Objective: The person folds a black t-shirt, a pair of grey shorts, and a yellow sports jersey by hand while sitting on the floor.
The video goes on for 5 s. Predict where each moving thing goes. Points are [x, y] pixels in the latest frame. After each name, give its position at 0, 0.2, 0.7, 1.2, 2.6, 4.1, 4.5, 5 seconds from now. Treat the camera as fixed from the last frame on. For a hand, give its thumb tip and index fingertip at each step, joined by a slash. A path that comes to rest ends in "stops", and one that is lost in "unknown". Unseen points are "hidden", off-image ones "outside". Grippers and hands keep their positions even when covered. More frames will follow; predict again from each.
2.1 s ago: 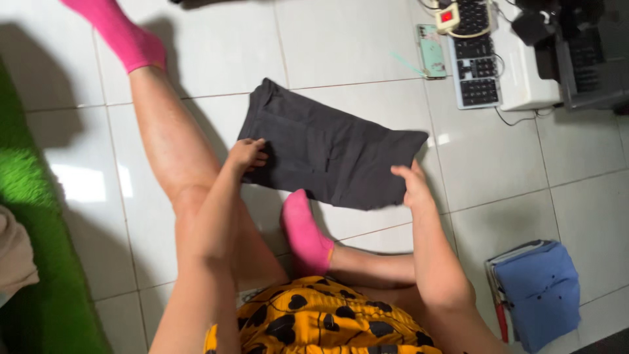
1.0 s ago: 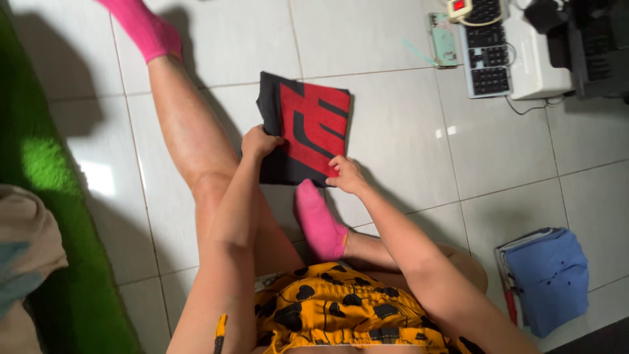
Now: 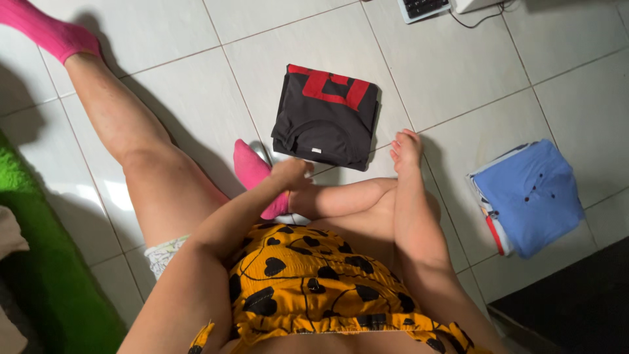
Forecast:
black t-shirt with red print: [326, 117] [328, 113] [325, 109] [326, 112] [326, 112] [347, 141] [484, 181] [494, 211]
left hand: [310, 179]/[307, 168] [290, 140]/[282, 127] [273, 119]/[273, 121] [272, 134]/[272, 141] [272, 133]/[269, 130] [325, 171]/[330, 171] [339, 175]/[342, 177] [341, 178]/[343, 181]
right hand: [396, 135]/[401, 131] [365, 137]/[374, 129] [362, 143]/[371, 133] [364, 150]/[370, 140] [366, 161]/[366, 149] [367, 153]/[366, 147] [513, 198]/[525, 183] [501, 267]/[497, 266]

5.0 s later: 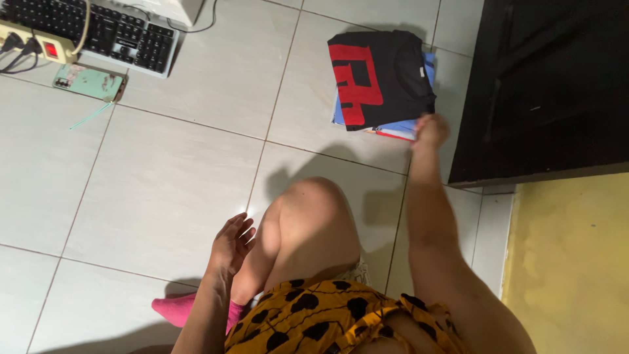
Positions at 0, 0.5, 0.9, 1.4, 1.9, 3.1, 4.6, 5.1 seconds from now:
black t-shirt with red print: [381, 79] [378, 77] [386, 61] [385, 91] [391, 73] [303, 52] stops
left hand: [239, 219]/[246, 215] [237, 221]/[245, 216] [236, 221]/[244, 217] [251, 214]/[260, 211] [253, 213]/[261, 209] [240, 212]/[249, 205] outside [10, 323]/[13, 315]
right hand: [432, 112]/[428, 115] [375, 104]/[380, 110] [395, 54]/[399, 48] [424, 108]/[424, 107] [423, 105]/[439, 88] [344, 104]/[369, 79] outside outside

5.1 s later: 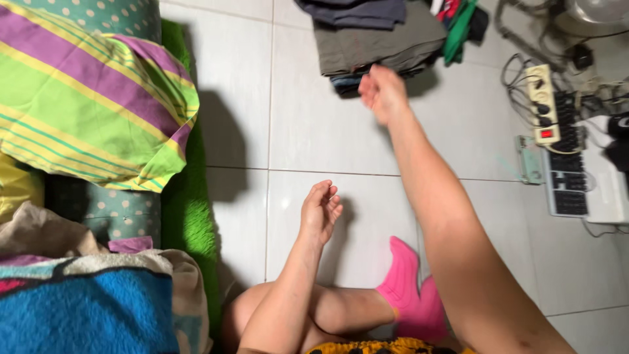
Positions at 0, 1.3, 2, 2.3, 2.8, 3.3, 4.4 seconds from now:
grey shorts with black waistband: [354, 12] [390, 163] [443, 198] [551, 319] outside [542, 353] [418, 250]
yellow sports jersey: hidden [369, 132] [316, 193] [313, 224] stops
left hand: [324, 184]/[329, 183] [338, 179]/[342, 176] [385, 211]/[349, 181] [388, 255]/[371, 228] [479, 336]/[473, 315] [485, 333]/[469, 309] [338, 215]/[338, 215]
right hand: [374, 69]/[372, 69] [391, 165]/[401, 169] [472, 204]/[462, 173] [573, 297]/[568, 260] outside outside/[544, 341] [405, 340]/[402, 298]

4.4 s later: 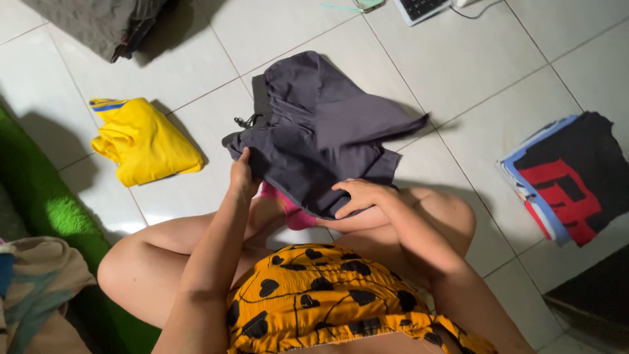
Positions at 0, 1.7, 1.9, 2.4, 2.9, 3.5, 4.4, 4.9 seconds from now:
grey shorts with black waistband: [319, 138] [329, 141] [331, 138] [326, 133] [342, 136] [338, 131] [384, 111] [385, 155]
left hand: [246, 150]/[254, 150] [292, 176]/[286, 160] [291, 176]/[285, 158] [261, 164]/[233, 155] [233, 124]/[237, 125] [314, 174]/[306, 144] [318, 161]/[317, 146] [322, 180]/[328, 158]
right hand: [339, 217]/[332, 186] [453, 123]/[465, 110] [412, 130]/[432, 112] [360, 195]/[352, 191] [446, 145]/[449, 140] [429, 122]/[423, 132] [379, 144]/[393, 103] [394, 148]/[398, 135]

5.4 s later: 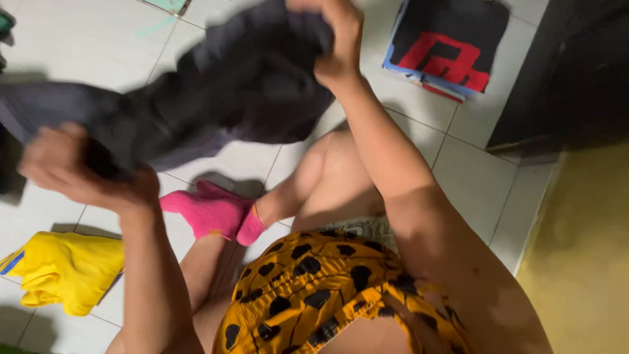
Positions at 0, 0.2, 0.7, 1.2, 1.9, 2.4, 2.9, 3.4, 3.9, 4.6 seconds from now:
grey shorts with black waistband: [201, 103] [257, 164] [240, 159] [223, 157] [220, 195] [223, 126] [245, 67] [207, 90] outside [218, 93]
left hand: [104, 141]/[82, 140] [199, 215]/[203, 194] [223, 219]/[214, 196] [233, 203]/[198, 181] [151, 175]/[148, 181] [191, 171]/[207, 171] [164, 160]/[172, 153] [62, 151]/[36, 136] [18, 95]/outside [234, 183]/[218, 158]
right hand: [317, 78]/[312, 48] [321, 158]/[315, 146] [295, 166]/[285, 162] [285, 110]/[270, 99] [218, 140]/[198, 134] [222, 20]/outside outside outside outside [305, 89]/[321, 75]

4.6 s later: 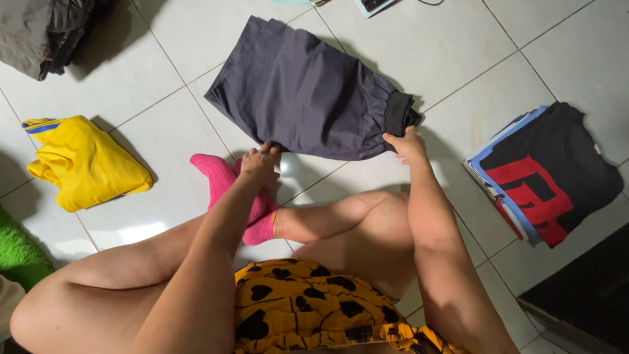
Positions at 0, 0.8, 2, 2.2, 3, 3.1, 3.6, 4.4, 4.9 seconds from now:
grey shorts with black waistband: [310, 93] [347, 126] [340, 137] [342, 136] [353, 137] [352, 142] [353, 141] [356, 139] [350, 137]
left hand: [277, 176]/[276, 147] [262, 157]/[257, 142] [258, 169]/[249, 149] [273, 166]/[261, 141] [257, 158]/[261, 134] [258, 158]/[265, 139] [296, 199]/[307, 175] [263, 169]/[266, 157] [258, 152]/[241, 140]
right hand: [385, 136]/[404, 132] [431, 133]/[453, 134] [430, 136]/[445, 135] [437, 140]/[451, 136] [459, 141]/[473, 138] [452, 149]/[472, 145] [375, 154]/[383, 145] [341, 189]/[338, 184] [344, 164]/[347, 158]

